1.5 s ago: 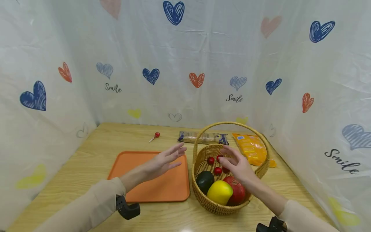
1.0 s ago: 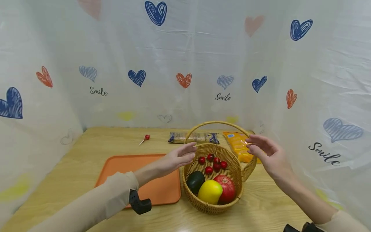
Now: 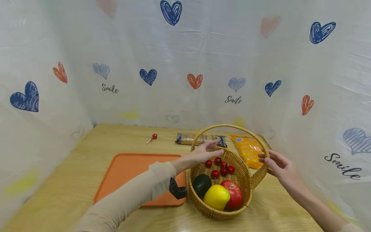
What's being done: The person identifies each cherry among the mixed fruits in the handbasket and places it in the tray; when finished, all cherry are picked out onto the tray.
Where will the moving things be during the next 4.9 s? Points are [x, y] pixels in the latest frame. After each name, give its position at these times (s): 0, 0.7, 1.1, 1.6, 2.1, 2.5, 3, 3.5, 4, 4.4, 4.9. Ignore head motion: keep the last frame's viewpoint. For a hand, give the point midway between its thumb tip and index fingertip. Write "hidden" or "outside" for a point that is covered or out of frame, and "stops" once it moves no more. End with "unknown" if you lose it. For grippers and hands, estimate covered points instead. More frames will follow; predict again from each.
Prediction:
red cherry: [209, 164] [209, 164] hidden hidden hidden [217, 160] [219, 162] [205, 168] [180, 162] [173, 154] [168, 160]
left hand: [219, 147] [217, 152] [214, 159] [213, 168] [217, 165] [219, 163] [221, 164] [207, 169] [181, 163] [174, 155] [168, 161]

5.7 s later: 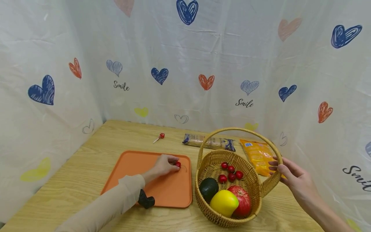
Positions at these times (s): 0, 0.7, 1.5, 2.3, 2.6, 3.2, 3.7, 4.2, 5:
red cherry: [224, 166] [224, 166] [224, 166] [224, 166] [224, 166] [224, 166] [227, 165] [229, 164] [231, 176]
left hand: [177, 166] [185, 158] [236, 176] [233, 153] [228, 153] [228, 163] [229, 171] [231, 164] [234, 177]

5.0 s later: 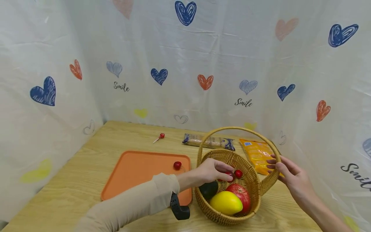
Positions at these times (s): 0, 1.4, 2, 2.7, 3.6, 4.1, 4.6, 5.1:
red cherry: [230, 174] [163, 151] [161, 162] stops
left hand: [233, 176] [160, 149] [160, 162] [161, 154] [197, 163] [226, 166] [245, 162] [239, 160]

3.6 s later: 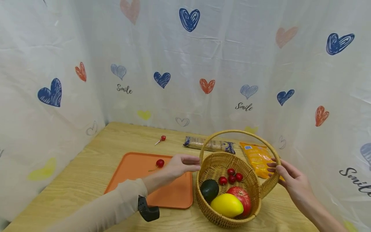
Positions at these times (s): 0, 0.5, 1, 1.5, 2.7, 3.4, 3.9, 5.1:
red cherry: [223, 180] [223, 180] [223, 180] [223, 180] [223, 180] [224, 177] [224, 175] [215, 177]
left hand: [199, 165] [228, 168] [247, 165] [240, 162] [230, 176] [226, 182] [229, 174] [217, 171]

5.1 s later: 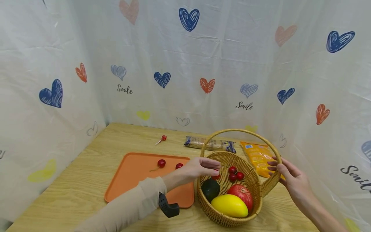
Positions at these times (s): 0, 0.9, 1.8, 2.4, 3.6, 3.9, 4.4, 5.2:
red cherry: [216, 176] [145, 150] [140, 162] [141, 160] [144, 158] stops
left hand: [218, 170] [144, 144] [140, 156] [140, 153] [206, 175] [221, 170] [241, 165] [244, 159]

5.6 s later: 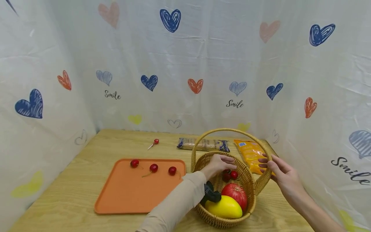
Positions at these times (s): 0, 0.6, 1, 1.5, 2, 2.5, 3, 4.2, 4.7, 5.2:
red cherry: [227, 177] hidden hidden hidden [224, 175] [202, 176] [178, 178] [165, 200] [162, 198] [162, 198]
left hand: [236, 165] [235, 177] [233, 183] [234, 176] [232, 170] [212, 180] [184, 172] [172, 195] [171, 185] [180, 176]

